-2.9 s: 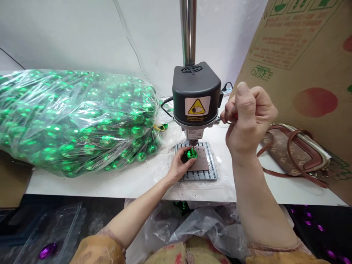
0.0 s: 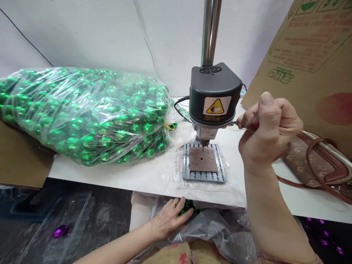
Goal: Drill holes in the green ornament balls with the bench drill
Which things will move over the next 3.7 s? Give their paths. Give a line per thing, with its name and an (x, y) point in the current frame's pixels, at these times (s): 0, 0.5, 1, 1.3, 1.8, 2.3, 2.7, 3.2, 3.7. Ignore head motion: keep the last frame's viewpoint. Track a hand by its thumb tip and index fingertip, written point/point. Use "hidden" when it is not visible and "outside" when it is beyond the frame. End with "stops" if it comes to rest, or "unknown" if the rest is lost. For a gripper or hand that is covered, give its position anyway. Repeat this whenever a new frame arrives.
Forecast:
green ornament ball: (173, 126) (179, 129) (185, 132) (197, 150) (205, 154) stops
right hand: (263, 95)/(257, 124) (263, 98)/(255, 126) (265, 96)/(257, 123) (267, 97)/(258, 123) (268, 97)/(257, 123) (265, 107)/(257, 132) (259, 127)/(256, 150) (251, 137)/(253, 157) (260, 104)/(256, 133)

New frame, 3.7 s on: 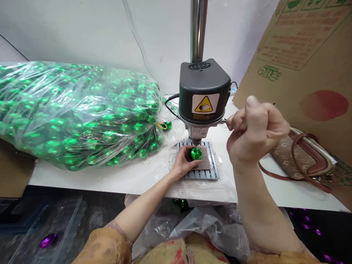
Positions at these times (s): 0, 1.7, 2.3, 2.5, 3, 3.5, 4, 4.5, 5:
green ornament ball: (167, 125) (175, 133) (189, 149) (192, 151) (196, 154) stops
left hand: (203, 159)/(194, 148) (178, 129)/(174, 126) (191, 151)/(183, 145) (194, 153)/(186, 146) (200, 161)/(194, 148) stops
right hand: (248, 101)/(245, 131) (253, 90)/(245, 116) (256, 90)/(246, 116) (257, 91)/(246, 117) (255, 92)/(246, 117) (253, 117)/(243, 142) (248, 130)/(244, 151) (242, 136)/(242, 154) (252, 101)/(242, 132)

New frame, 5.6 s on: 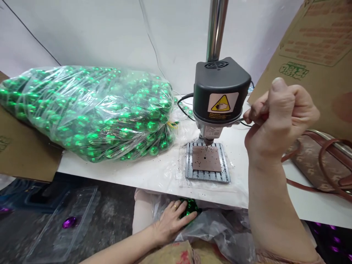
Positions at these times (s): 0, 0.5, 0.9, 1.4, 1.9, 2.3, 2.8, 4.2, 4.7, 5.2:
drill press feed lever: (244, 120) (242, 120) (242, 119) (243, 118) (244, 117) (243, 118) (245, 119) (243, 125) (241, 126) (240, 130)
green ornament ball: hidden hidden (181, 128) (181, 128) (187, 123) (188, 142) (203, 149) (208, 154) stops
left hand: (188, 221)/(194, 211) (159, 155)/(155, 145) (161, 145)/(164, 145) (171, 140)/(173, 139) (194, 126)/(192, 123) (186, 139)/(187, 139) (201, 150)/(197, 144) (211, 161)/(206, 148) stops
right hand: (277, 81)/(267, 114) (278, 83)/(269, 115) (278, 84)/(270, 115) (281, 86)/(267, 116) (278, 88)/(266, 118) (279, 89)/(266, 119) (281, 89)/(267, 118) (270, 124)/(264, 149) (262, 133)/(264, 156) (255, 142)/(258, 161)

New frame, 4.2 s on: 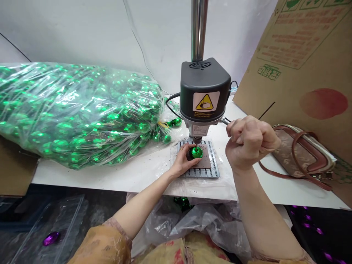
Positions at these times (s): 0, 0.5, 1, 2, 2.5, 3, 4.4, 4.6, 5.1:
green ornament ball: (196, 153) (196, 153) (196, 153) (181, 207) hidden hidden hidden hidden hidden
green ornament ball: (176, 122) (176, 122) (176, 122) (176, 122) (175, 122) (176, 126) (191, 148) (193, 149) (196, 152)
left hand: (201, 158)/(196, 146) (202, 158)/(196, 146) (202, 159)/(196, 146) (180, 219)/(192, 214) (181, 128)/(183, 126) (178, 120)/(178, 122) (195, 149)/(190, 142) (196, 151)/(193, 144) (200, 160)/(195, 146)
right hand: (249, 121)/(245, 144) (242, 130)/(246, 151) (237, 138)/(241, 156) (252, 84)/(249, 111) (253, 86)/(249, 113) (250, 86)/(247, 113) (254, 83)/(248, 113) stops

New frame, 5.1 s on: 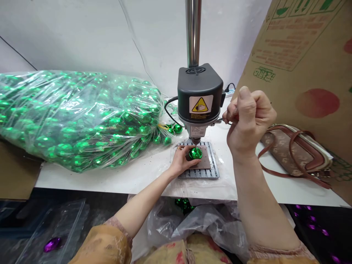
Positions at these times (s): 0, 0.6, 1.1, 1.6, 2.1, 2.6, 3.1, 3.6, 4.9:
drill press feed lever: (222, 120) (221, 123) (220, 125) (221, 127) (221, 122) stops
green ornament ball: (195, 153) (195, 153) (193, 153) (194, 154) (193, 155) (180, 212) hidden hidden hidden
green ornament ball: (177, 129) (177, 129) (177, 129) (177, 129) (177, 129) (177, 129) hidden hidden (196, 153)
left hand: (200, 161)/(195, 147) (200, 160)/(196, 148) (200, 160)/(196, 148) (200, 160)/(196, 148) (200, 160)/(194, 148) (193, 223)/(187, 203) (176, 136)/(182, 135) unknown
right hand: (243, 89)/(240, 114) (243, 115)/(240, 139) (238, 127)/(240, 148) (236, 134)/(239, 151) (243, 94)/(238, 123) (244, 91)/(239, 118) (244, 93)/(240, 119) (246, 95)/(237, 119) (245, 96)/(239, 120)

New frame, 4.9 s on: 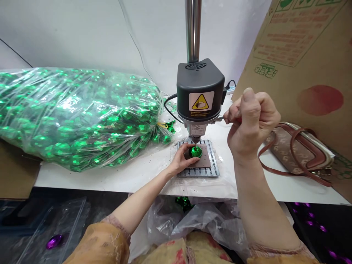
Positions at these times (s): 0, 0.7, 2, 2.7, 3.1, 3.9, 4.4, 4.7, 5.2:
green ornament ball: (196, 152) (195, 151) (187, 160) hidden hidden hidden hidden hidden hidden
green ornament ball: (171, 127) (171, 127) (171, 127) (171, 127) (176, 133) (185, 146) (193, 150) (197, 153) (195, 152)
left hand: (200, 158)/(195, 145) (200, 158)/(195, 145) (194, 164)/(188, 153) (173, 149)/(180, 146) (175, 129)/(173, 129) (189, 147)/(185, 139) (197, 155)/(192, 142) (201, 159)/(195, 144) (201, 159)/(195, 145)
right hand: (248, 92)/(241, 118) (241, 123)/(241, 145) (244, 85)/(242, 117) (248, 89)/(241, 119) (247, 90)/(239, 118) (248, 89)/(240, 118) (249, 90)/(242, 118) (250, 91)/(241, 118) (248, 102)/(239, 129)

